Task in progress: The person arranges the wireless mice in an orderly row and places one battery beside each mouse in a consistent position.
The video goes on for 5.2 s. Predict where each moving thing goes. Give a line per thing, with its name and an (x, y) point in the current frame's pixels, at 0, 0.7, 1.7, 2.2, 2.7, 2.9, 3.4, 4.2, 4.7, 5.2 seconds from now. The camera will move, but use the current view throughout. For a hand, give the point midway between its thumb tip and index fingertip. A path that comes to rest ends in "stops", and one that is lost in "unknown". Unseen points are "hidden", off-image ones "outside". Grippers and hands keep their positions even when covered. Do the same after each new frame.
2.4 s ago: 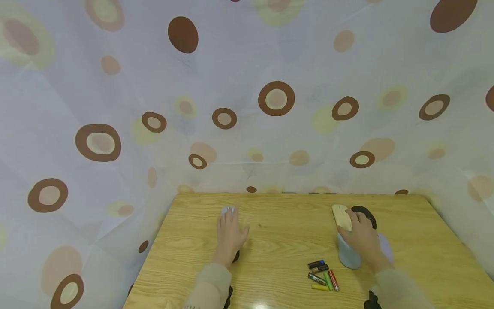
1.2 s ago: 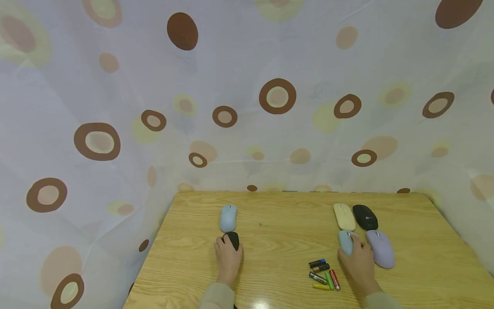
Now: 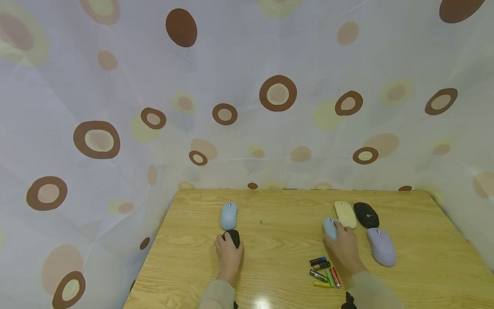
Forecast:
small black mouse: (232, 241) (232, 241) (247, 232) (261, 227) (275, 227) (278, 230) stops
left hand: (242, 235) (242, 235) (256, 227) (270, 221) (284, 222) (286, 224) (287, 224) (275, 215) (245, 215) (239, 209)

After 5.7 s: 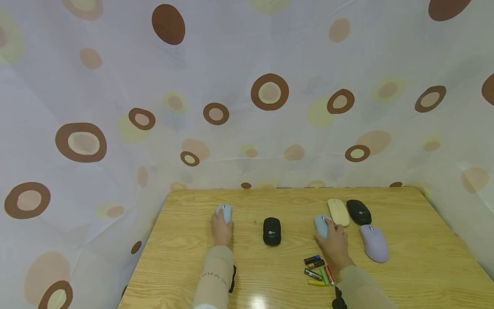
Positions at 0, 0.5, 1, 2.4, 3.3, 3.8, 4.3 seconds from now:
light blue mouse: (224, 215) (222, 218) (218, 226) stops
lavender mouse: (374, 244) (374, 244) (374, 244) (374, 244) (371, 239) (369, 239) (361, 246)
left hand: (234, 212) (231, 215) (228, 224) (229, 228) stops
right hand: (323, 224) (323, 224) (323, 223) (336, 213) (371, 232) (369, 232) (361, 240)

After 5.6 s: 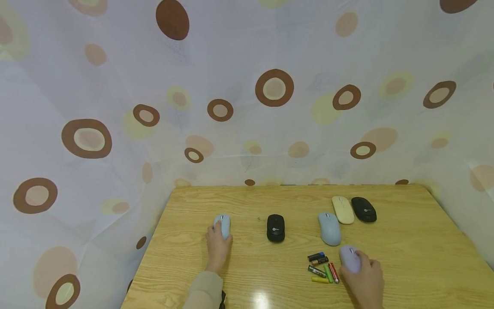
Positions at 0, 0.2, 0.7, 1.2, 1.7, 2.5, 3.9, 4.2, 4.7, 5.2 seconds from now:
bunch of assorted batteries: (323, 268) (323, 268) (323, 268) (323, 268) (323, 268) (319, 264) (306, 240) stops
right hand: (352, 257) (351, 257) (351, 258) (349, 254) (327, 257) (313, 254) (300, 231) stops

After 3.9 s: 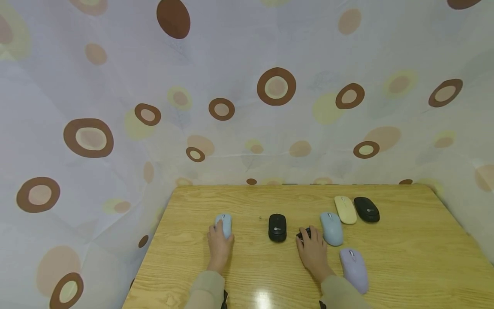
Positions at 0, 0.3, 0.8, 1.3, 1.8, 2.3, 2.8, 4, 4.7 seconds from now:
lavender mouse: (354, 270) (354, 270) (354, 270) (354, 270) (354, 270) (354, 270) hidden (340, 266) (337, 267)
right hand: (302, 230) (302, 230) (300, 230) (300, 231) (299, 230) (300, 229) (339, 235) (341, 256) (340, 258)

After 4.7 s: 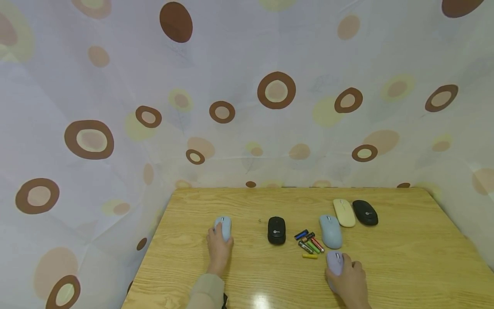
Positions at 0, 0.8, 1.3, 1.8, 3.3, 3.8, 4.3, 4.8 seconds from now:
cream mouse: (344, 213) (344, 213) (342, 211) (343, 212) (347, 220) (350, 225) (350, 226) (347, 218)
right hand: (339, 260) (349, 223) (344, 211) (344, 214) (348, 220) (350, 222) (350, 222) (346, 214)

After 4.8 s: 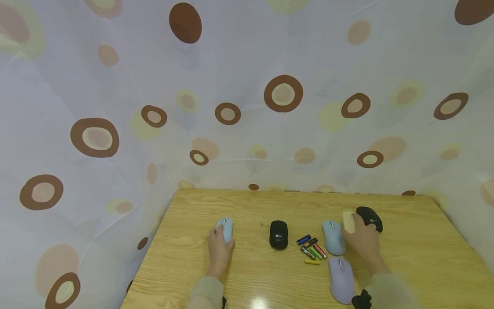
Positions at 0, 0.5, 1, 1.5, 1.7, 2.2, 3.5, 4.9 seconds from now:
cream mouse: (350, 224) (298, 250) (282, 266) (279, 268) stops
right hand: (349, 220) (299, 242) (283, 259) (279, 260) (279, 260) (278, 260) (371, 215) (372, 224)

